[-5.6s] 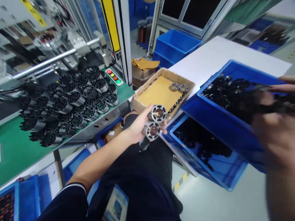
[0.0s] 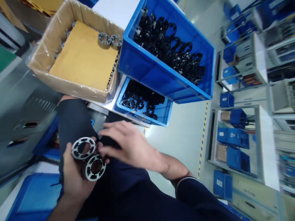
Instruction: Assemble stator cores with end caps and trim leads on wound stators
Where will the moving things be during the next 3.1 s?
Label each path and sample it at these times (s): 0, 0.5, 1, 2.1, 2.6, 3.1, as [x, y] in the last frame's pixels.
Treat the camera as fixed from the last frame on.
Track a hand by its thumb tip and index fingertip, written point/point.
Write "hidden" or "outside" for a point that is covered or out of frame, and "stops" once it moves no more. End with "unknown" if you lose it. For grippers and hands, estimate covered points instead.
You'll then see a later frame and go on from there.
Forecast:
steel stator core: [83, 149] [88, 146] [93, 144] [56, 167] [46, 177] [61, 177]
steel stator core: [95, 168] [97, 165] [99, 163] [64, 194] hidden hidden
black plastic end cap: hidden hidden hidden [40, 174] [28, 184] [45, 184]
black plastic end cap: hidden hidden [143, 101] [59, 167] [63, 171] [69, 175]
black plastic end cap: hidden hidden hidden [76, 182] [78, 189] [80, 188]
right hand: [99, 145]/[101, 129] [132, 103]/[135, 99] [143, 98]/[140, 94] [64, 190]/[44, 161] [67, 198]/[49, 162] [71, 198]/[54, 164]

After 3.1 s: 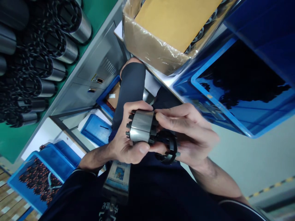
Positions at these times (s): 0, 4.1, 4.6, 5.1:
blue-handled cutting pliers: [53, 182] [53, 182] [53, 182] [29, 216]
left hand: [147, 137]/[150, 107] outside [63, 183]/[66, 187] [35, 216]/[47, 204]
right hand: [143, 147]/[156, 112] [136, 142]/[128, 135] [132, 143]/[123, 137] [85, 163]/[81, 157]

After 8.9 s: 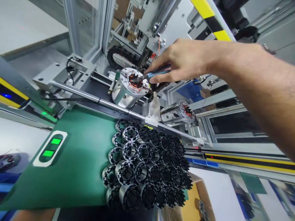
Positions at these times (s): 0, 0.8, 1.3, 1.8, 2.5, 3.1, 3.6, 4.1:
blue-handled cutting pliers: [150, 76] [147, 74] [237, 148] [185, 167] [187, 168] stops
copper-wound stator: [135, 80] [135, 80] [135, 80] [135, 80] [137, 79] [166, 37] [45, 198] [74, 170]
copper-wound stator: [187, 110] [187, 110] [187, 110] [187, 110] [184, 107] [225, 136] [90, 151] [95, 148]
stator core with black end caps: [114, 198] [114, 198] [114, 198] [114, 198] [114, 198] [114, 198] [111, 196] [108, 194]
right hand: [150, 79]/[147, 74] [142, 80]/[146, 75] [232, 167]/[215, 129] [183, 170]/[178, 153] [176, 116]/[176, 114] [224, 164]/[218, 160] [78, 171]/[82, 149] [153, 212]/[151, 198]

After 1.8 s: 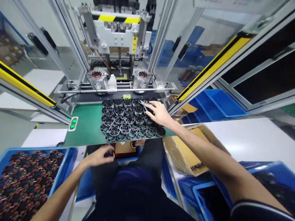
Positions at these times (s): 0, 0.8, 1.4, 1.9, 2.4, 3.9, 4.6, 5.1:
copper-wound stator: [97, 74] [98, 74] [91, 49] [73, 127] [85, 126] stops
copper-wound stator: [143, 74] [143, 75] [134, 74] [90, 116] stops
stator core with black end caps: hidden hidden hidden hidden [133, 131] [129, 135] [127, 127] [122, 128]
stator core with black end caps: [110, 137] [110, 137] [110, 137] [108, 136] [107, 135] [98, 138] [96, 136] [95, 138]
left hand: [115, 165]/[115, 157] [103, 78]/[98, 73] [98, 56]/[87, 51] [78, 133]/[68, 134] [106, 137]/[103, 130] [98, 145]/[93, 144] [96, 141]/[91, 142] [93, 142]/[90, 143]
right hand: [147, 109]/[145, 103] [139, 83]/[142, 82] [132, 85]/[138, 87] [84, 121]/[84, 115] [129, 132]/[128, 128] [131, 147]/[122, 124] [124, 124]/[123, 119] [115, 118]/[113, 124]

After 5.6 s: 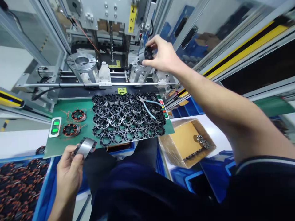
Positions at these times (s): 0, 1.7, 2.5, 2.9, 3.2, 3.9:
stator core with black end caps: [146, 55] [142, 66] stops
stator core with black end caps: hidden [97, 147] [82, 58] [82, 55] [83, 55] [83, 57]
right hand: [143, 62]/[146, 52] [107, 135]/[89, 133] [83, 67]/[78, 52] [85, 65]/[79, 54] [86, 65]/[80, 52] [86, 66]/[77, 52]

